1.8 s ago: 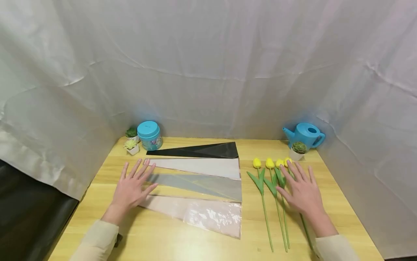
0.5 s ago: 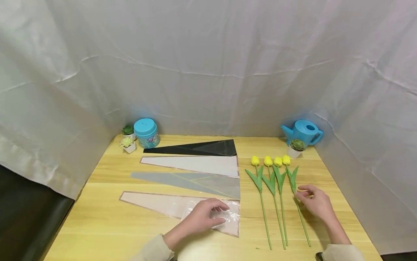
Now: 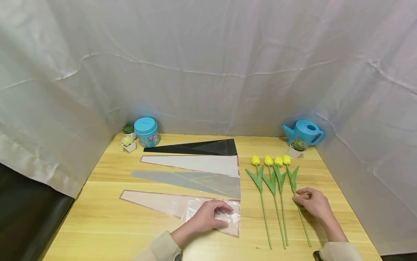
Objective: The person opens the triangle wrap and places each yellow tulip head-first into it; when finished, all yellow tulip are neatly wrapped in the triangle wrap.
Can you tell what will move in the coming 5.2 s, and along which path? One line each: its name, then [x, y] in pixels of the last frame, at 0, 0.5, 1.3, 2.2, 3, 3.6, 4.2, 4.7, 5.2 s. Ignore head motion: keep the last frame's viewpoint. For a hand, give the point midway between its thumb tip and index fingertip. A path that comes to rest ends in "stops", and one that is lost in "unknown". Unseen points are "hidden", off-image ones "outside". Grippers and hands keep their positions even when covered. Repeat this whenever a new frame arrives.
yellow tulip: [295, 191] [295, 191] [295, 191] [295, 191] [295, 191] [295, 191] [298, 190] [297, 181] [297, 178]
right hand: [296, 194] [296, 195] [297, 196] [296, 196] [296, 197] [296, 197] [299, 194] [296, 184] [292, 182]

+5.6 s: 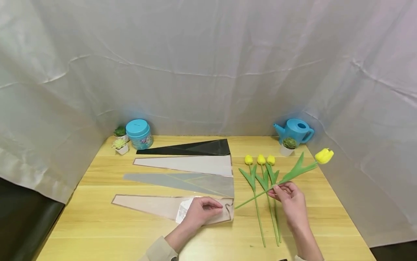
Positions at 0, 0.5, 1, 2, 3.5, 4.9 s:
yellow tulip: [282, 182] [265, 190] [252, 193] [241, 194] [240, 201] [241, 200]
left hand: [224, 209] [223, 206] [225, 204] [229, 199] stops
right hand: [276, 185] [259, 192] [247, 196] [235, 198] [270, 186] [269, 195]

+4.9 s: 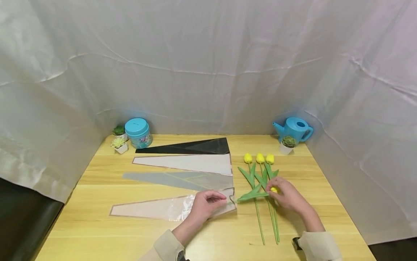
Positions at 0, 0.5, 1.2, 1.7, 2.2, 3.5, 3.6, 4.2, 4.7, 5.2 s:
pink triangular flower sleeve: [180, 207] [183, 207] [187, 205] stops
yellow tulip: [240, 199] [237, 198] [226, 202] [217, 204] [215, 203] [217, 201] [216, 201] [217, 203] [218, 201] [215, 200]
left hand: [228, 200] [229, 200] [234, 198] [237, 198] [237, 198] [226, 199] [226, 199] [227, 203] [227, 200] [229, 197]
right hand: [269, 193] [266, 192] [254, 196] [246, 196] [245, 197] [246, 198] [245, 198] [252, 200] [254, 196] [251, 194]

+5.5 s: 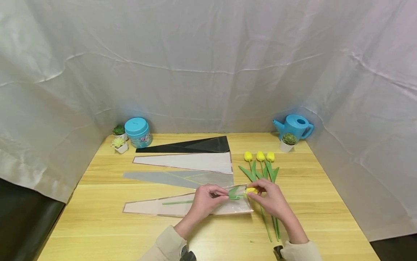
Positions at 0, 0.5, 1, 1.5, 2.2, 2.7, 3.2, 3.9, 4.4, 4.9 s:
yellow tulip: [212, 199] [210, 199] [205, 200] [202, 200] [199, 201] stops
left hand: [230, 195] [231, 195] [231, 195] [231, 194] [231, 194] [230, 195] [230, 198] [230, 200] [227, 194] [226, 178]
right hand: [248, 191] [247, 189] [245, 188] [243, 189] [240, 190] [245, 191] [247, 189] [243, 197] [248, 191] [275, 182]

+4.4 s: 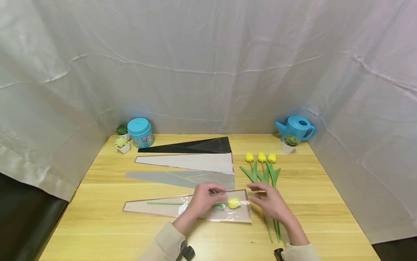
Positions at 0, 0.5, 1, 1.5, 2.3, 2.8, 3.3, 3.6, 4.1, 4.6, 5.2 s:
yellow tulip: [274, 188] [274, 188] [274, 188] [274, 188] [274, 188] [275, 187] [281, 174] [284, 171] [287, 168] [285, 165] [283, 166]
left hand: [228, 194] [227, 179] [230, 181] [229, 183] [228, 183] [227, 180] [227, 177] stops
right hand: [249, 192] [276, 183] [279, 189] [277, 191] [276, 193] [277, 191] [281, 178] [283, 175] [285, 170] [282, 165] [279, 166]

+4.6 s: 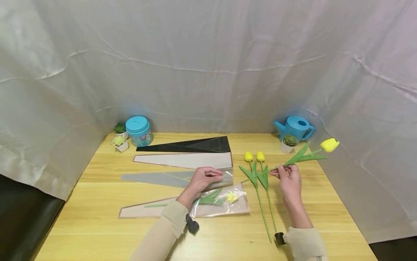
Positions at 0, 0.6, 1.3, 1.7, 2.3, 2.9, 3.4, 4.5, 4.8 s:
yellow tulip: [285, 165] [283, 166] [263, 169] [257, 170] [249, 171] [245, 172] stops
right hand: [281, 165] [278, 166] [259, 171] [251, 172] [244, 172] [241, 175] [250, 174] [268, 172] [269, 172]

